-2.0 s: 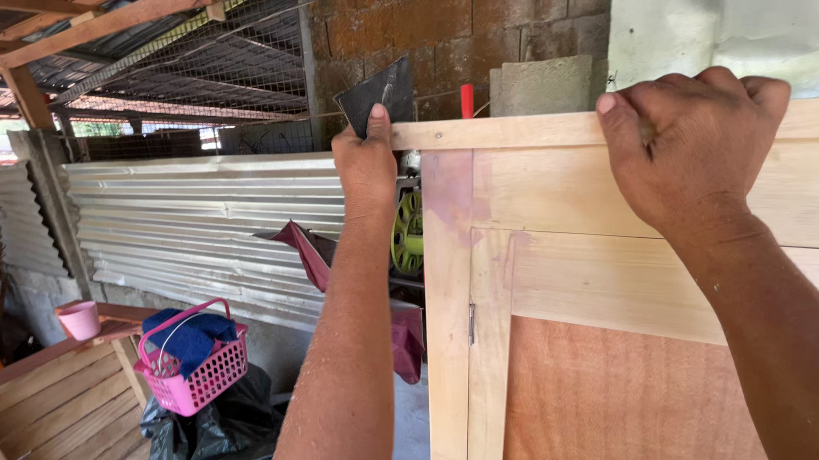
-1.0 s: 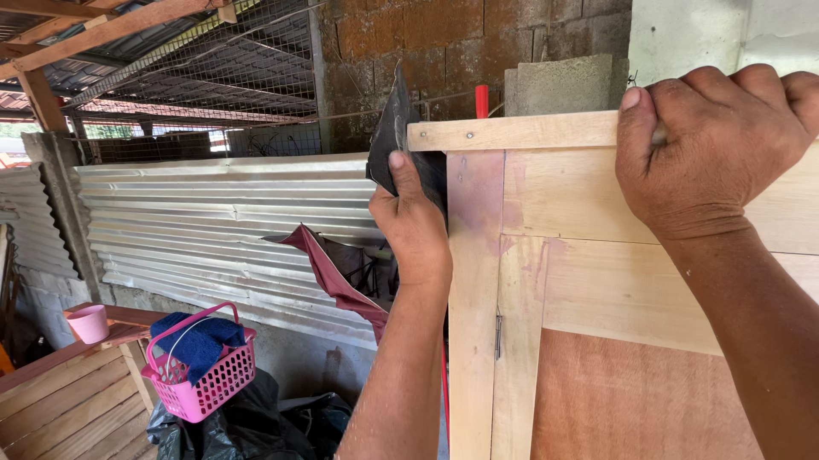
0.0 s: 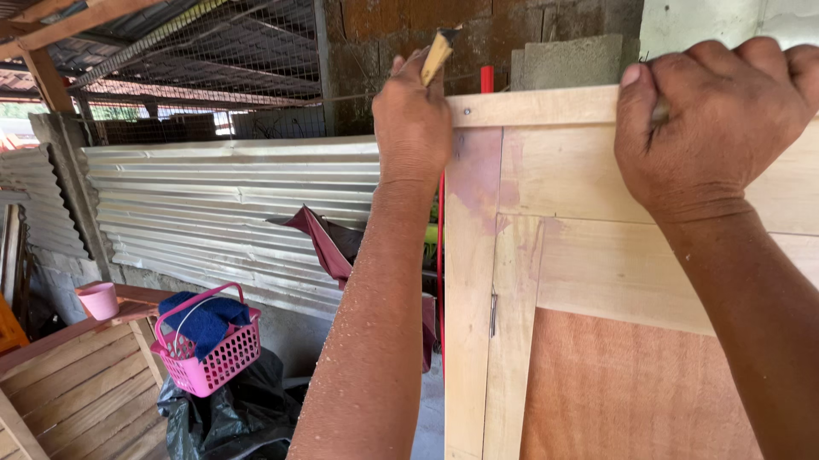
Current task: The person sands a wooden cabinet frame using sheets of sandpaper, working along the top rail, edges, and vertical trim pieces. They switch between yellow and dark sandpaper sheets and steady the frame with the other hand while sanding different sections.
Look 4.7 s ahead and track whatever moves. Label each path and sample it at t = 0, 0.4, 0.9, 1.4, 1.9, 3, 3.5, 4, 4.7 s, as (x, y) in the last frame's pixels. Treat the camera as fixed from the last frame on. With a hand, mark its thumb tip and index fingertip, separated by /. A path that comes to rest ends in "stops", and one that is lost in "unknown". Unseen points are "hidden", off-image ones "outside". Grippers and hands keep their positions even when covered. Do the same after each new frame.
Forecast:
sandpaper sheet with yellow back and dark grit side: (433, 64) (418, 78) (415, 63) (391, 89) (388, 77) (437, 66) (494, 105) outside outside
left hand: (438, 90)/(434, 59) (443, 107)/(428, 60) (423, 80)/(402, 44) (388, 101)/(399, 100) (393, 105)/(422, 114) (434, 100)/(435, 105) (520, 124)/(537, 86) outside outside
right hand: (668, 100)/(666, 99) (667, 101)/(666, 92) (669, 101)/(672, 84) (669, 100)/(674, 75) (670, 101)/(677, 65) (666, 100)/(675, 41) (725, 112)/(730, 43) outside outside

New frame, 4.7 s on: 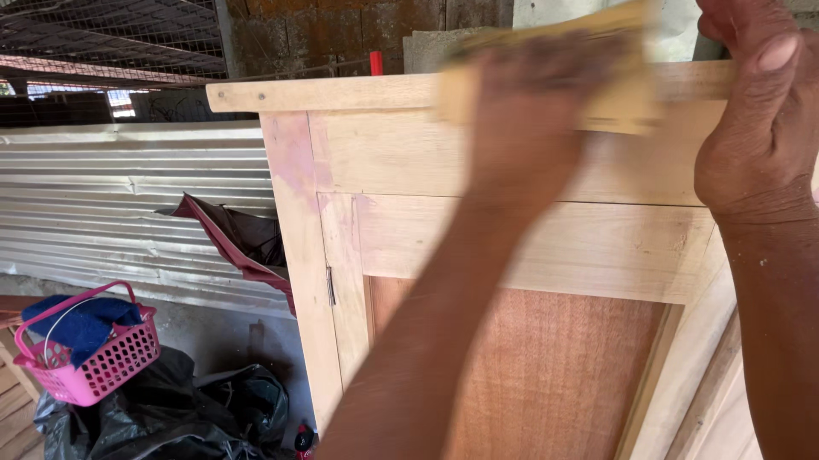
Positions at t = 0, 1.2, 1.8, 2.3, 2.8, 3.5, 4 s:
sandpaper sheet with yellow back and dark grit side: (550, 72) (302, 80) (240, 86) (277, 57) (326, 59) (240, 56) (498, 66)
left hand: (568, 112)/(619, 31) (361, 103)/(328, 38) (312, 137)/(299, 66) (327, 102)/(298, 50) (362, 99)/(353, 41) (310, 74)/(291, 40) (508, 116)/(565, 56)
right hand: (781, 97)/(703, 13) (734, 76)/(654, 66) (713, 24)/(653, 10) (684, 19)/(645, 15) (680, 40)/(649, 33) (690, 51)/(649, 66) outside/(776, 39)

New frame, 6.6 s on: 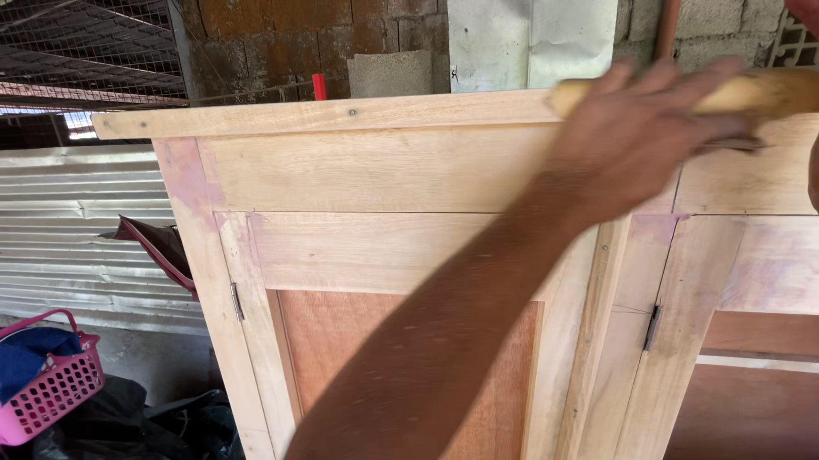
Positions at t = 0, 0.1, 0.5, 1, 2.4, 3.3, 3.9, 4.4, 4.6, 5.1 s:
sandpaper sheet with yellow back and dark grit side: (685, 100) (598, 103) (663, 101) (379, 118) (305, 120) (193, 127) (121, 135) (126, 124) (126, 94) (118, 119)
left hand: (666, 142)/(729, 134) (582, 146)/(634, 142) (664, 139)/(713, 135) (419, 152)/(435, 125) (310, 151)/(338, 144) (219, 169)/(233, 151) (146, 140)/(119, 114) (113, 120)/(162, 136) (101, 108)/(135, 122) (103, 123)/(150, 145)

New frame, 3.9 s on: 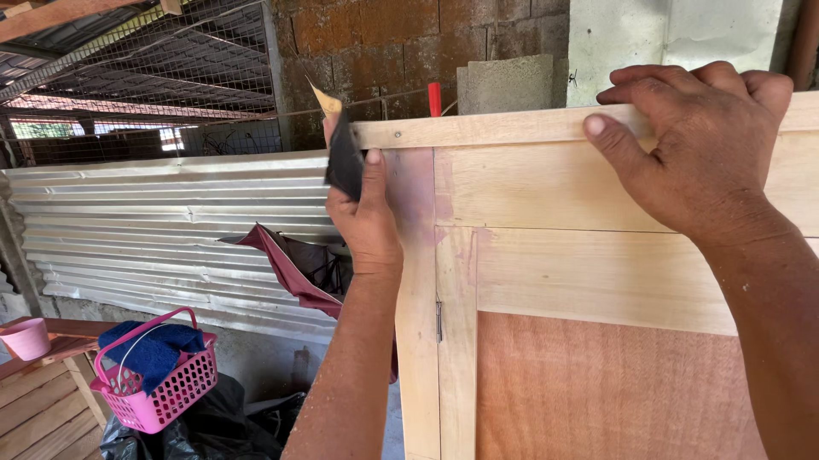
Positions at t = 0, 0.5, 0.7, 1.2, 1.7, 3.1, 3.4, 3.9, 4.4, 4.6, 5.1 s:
sandpaper sheet with yellow back and dark grit side: (340, 146) (327, 135) (336, 105) (324, 130) (329, 140) (327, 113) (377, 207) (382, 261) (367, 235) (359, 199) (371, 207)
left hand: (370, 150)/(334, 125) (325, 131)/(349, 146) (320, 119)/(331, 133) (320, 134)/(339, 155) (332, 145)/(352, 158) (337, 114)/(353, 139) (380, 192)/(378, 188) (411, 261)/(389, 226) (374, 225)/(367, 238) (372, 203)/(367, 221) (382, 211)/(384, 224)
right hand: (613, 132)/(629, 122) (617, 145)/(639, 127) (614, 143)/(637, 126) (605, 134)/(629, 118) (612, 136)/(630, 124) (616, 136)/(627, 128) (608, 139)/(621, 128) (612, 134)/(624, 127) (610, 131)/(622, 124) (612, 129)/(622, 122) (603, 151)/(610, 141)

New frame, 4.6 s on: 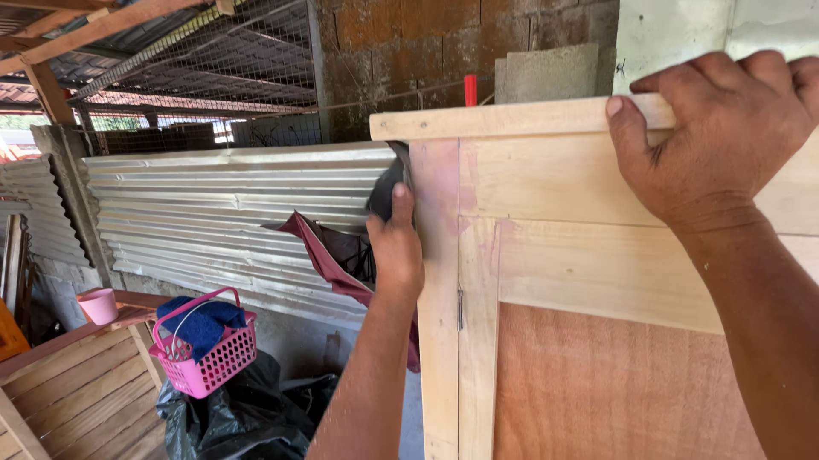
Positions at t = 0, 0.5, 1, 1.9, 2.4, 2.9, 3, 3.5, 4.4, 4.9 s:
sandpaper sheet with yellow back and dark grit side: (389, 189) (399, 197) (407, 207) (435, 215) (441, 215) (442, 227) (440, 226) (432, 216) (531, 210) (490, 206)
left hand: (400, 193)/(396, 211) (409, 201)/(412, 214) (453, 226)/(440, 182) (475, 246)/(474, 200) (481, 246)/(482, 196) (480, 247)/(486, 194) (479, 248)/(484, 194) (470, 240)/(470, 187) (530, 243)/(561, 179) (517, 234)/(535, 175)
right hand: (650, 120)/(662, 113) (639, 143)/(648, 132) (648, 132)/(655, 119) (641, 131)/(654, 117) (633, 124)/(651, 112) (640, 125)/(656, 107) (641, 126)/(657, 110) (642, 122)/(658, 109) (662, 127)/(676, 115) (741, 132)/(758, 111)

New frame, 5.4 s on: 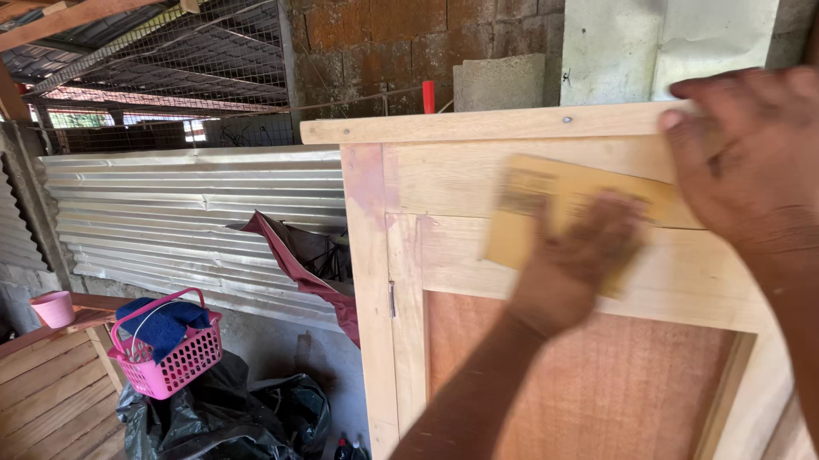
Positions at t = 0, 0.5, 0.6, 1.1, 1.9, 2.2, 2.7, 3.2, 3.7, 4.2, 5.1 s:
sandpaper sheet with yellow back and dark grit side: (573, 225) (701, 243) (713, 240) (693, 247) (642, 264) (419, 231) (359, 228) (385, 229) (385, 238) (402, 251) (365, 206)
left hand: (583, 246)/(632, 209) (733, 278)/(782, 238) (734, 283)/(793, 252) (718, 285)/(759, 216) (676, 308)/(708, 254) (477, 225)/(467, 184) (407, 242)/(401, 205) (421, 260)/(420, 213) (419, 275)/(422, 222) (442, 282)/(445, 230) (421, 211)/(408, 171)
right hand: (674, 122)/(689, 105) (773, 119)/(760, 103) (779, 117)/(769, 99) (783, 114)/(776, 99) (773, 128)/(767, 111) (770, 105)/(766, 90) (764, 45)/(746, 57) (715, 64)/(704, 74) (629, 138)/(634, 121) (584, 136)/(585, 121) (585, 131)/(576, 126)

